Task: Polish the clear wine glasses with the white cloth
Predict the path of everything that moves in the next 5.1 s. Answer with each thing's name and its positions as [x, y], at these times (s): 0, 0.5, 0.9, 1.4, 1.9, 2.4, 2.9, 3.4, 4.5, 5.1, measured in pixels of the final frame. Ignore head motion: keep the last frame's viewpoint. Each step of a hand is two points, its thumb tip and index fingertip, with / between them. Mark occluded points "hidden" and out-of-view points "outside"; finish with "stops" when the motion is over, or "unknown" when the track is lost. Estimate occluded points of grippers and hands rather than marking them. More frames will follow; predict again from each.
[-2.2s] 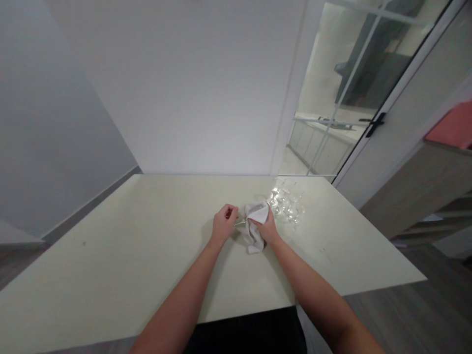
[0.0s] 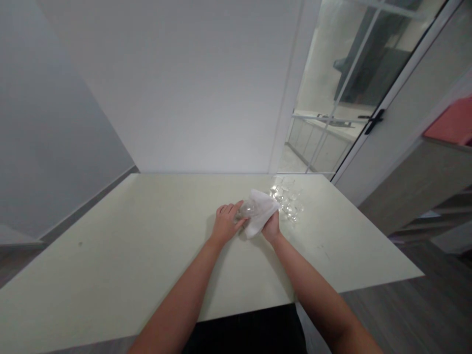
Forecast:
white cloth: [259, 212] [257, 221] [256, 223] [254, 226] [257, 228] [258, 229] [255, 233] [255, 234] [257, 238] [257, 238]
clear wine glass: [246, 211] [246, 216] [246, 218] [246, 216] [247, 220] [247, 217] [245, 219] stops
left hand: [247, 219]/[243, 203] [248, 224]/[250, 209] [249, 229]/[248, 211] [244, 218]/[248, 208] [251, 232]/[251, 213] [253, 225]/[251, 209] [253, 223]/[249, 212] [253, 226]/[248, 215] [252, 221]/[244, 221] [252, 221]/[244, 222]
right hand: [274, 203]/[256, 202] [251, 216]/[252, 213] [250, 221]/[254, 217] [253, 213]/[248, 215] [251, 223]/[255, 221] [251, 220]/[254, 221] [248, 224]/[252, 226] [248, 228]/[253, 227] [250, 223]/[255, 226] [248, 223]/[253, 225]

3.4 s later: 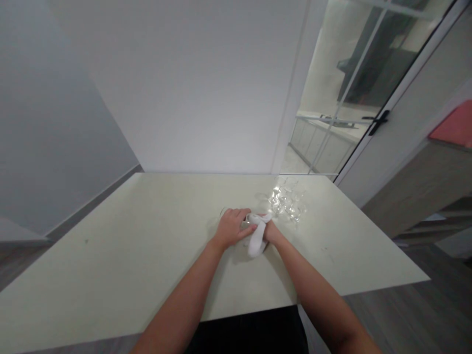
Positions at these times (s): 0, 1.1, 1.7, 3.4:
clear wine glass: [247, 220] [246, 223] [247, 223] [242, 208]
left hand: [255, 227]/[250, 215] [254, 221]/[246, 221] [254, 222]/[246, 223] [241, 207]/[245, 201]

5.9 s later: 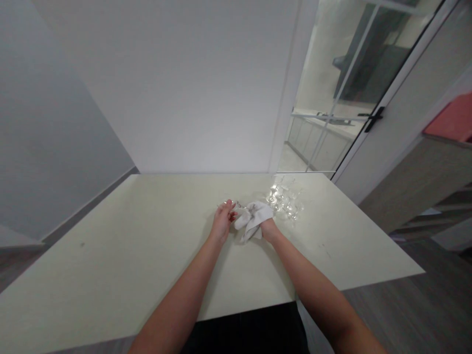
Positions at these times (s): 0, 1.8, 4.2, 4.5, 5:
white cloth: [254, 219] [254, 224] [235, 233] [235, 233] [242, 239]
left hand: [230, 201]/[232, 203] [247, 214]/[238, 198] [291, 238]/[282, 227] [291, 237]/[281, 226] unknown
right hand: [252, 210]/[248, 209] [257, 209]/[250, 209] [243, 219]/[253, 218] [245, 221]/[257, 218] unknown

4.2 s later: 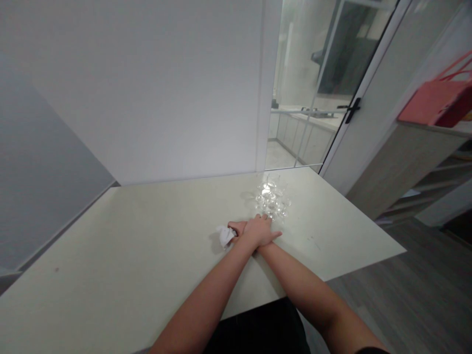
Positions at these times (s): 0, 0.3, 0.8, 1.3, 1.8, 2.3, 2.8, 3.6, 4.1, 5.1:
white cloth: [226, 236] [227, 236] [234, 241] [243, 247] [240, 225] [238, 229] [237, 230] [237, 230] stops
clear wine glass: hidden hidden hidden [235, 229] [235, 218] stops

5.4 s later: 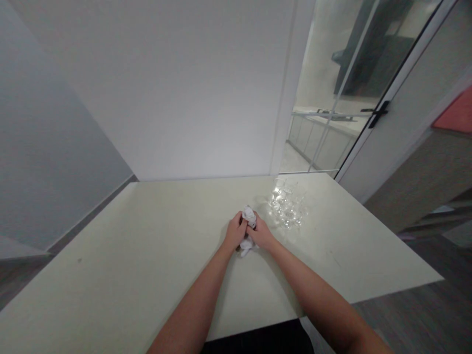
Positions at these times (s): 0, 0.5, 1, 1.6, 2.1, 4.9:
white cloth: [248, 231] [248, 230] [248, 231] [247, 230] [248, 231] [244, 241]
clear wine glass: [246, 221] [246, 220] [246, 220] [245, 220] [246, 221] [211, 201]
left hand: [247, 218]/[248, 221] [248, 218]/[248, 221] [247, 217]/[248, 218] [247, 217]/[248, 218] [247, 217]/[248, 219] [216, 191]/[205, 190]
right hand: [247, 227]/[245, 213] [247, 227]/[245, 214] [247, 226]/[244, 213] [246, 226]/[245, 213] [246, 226]/[245, 214] [243, 223]/[235, 231]

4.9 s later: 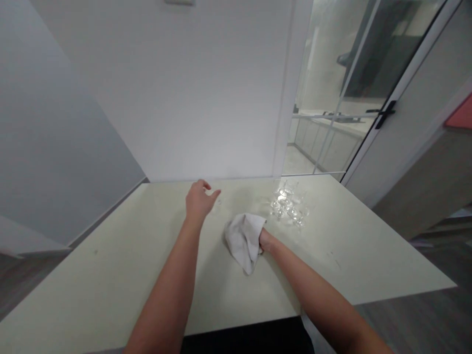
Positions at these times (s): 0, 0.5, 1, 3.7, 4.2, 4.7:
white cloth: [245, 240] [244, 241] [251, 249] [241, 240] [241, 244] [241, 247]
clear wine glass: [214, 201] [179, 203] [194, 208] stops
clear wine glass: [280, 204] [280, 204] [282, 202] hidden [199, 203] [199, 203]
clear wine glass: [291, 198] [291, 198] [291, 198] [242, 187] [214, 192] [214, 192]
clear wine glass: [298, 215] [298, 215] [298, 215] [298, 215] [293, 213] [224, 212]
left hand: [219, 192]/[209, 190] [197, 193]/[185, 186] [291, 189]/[298, 187] [246, 182]/[247, 174] [297, 198]/[301, 197] [217, 206]/[218, 202]

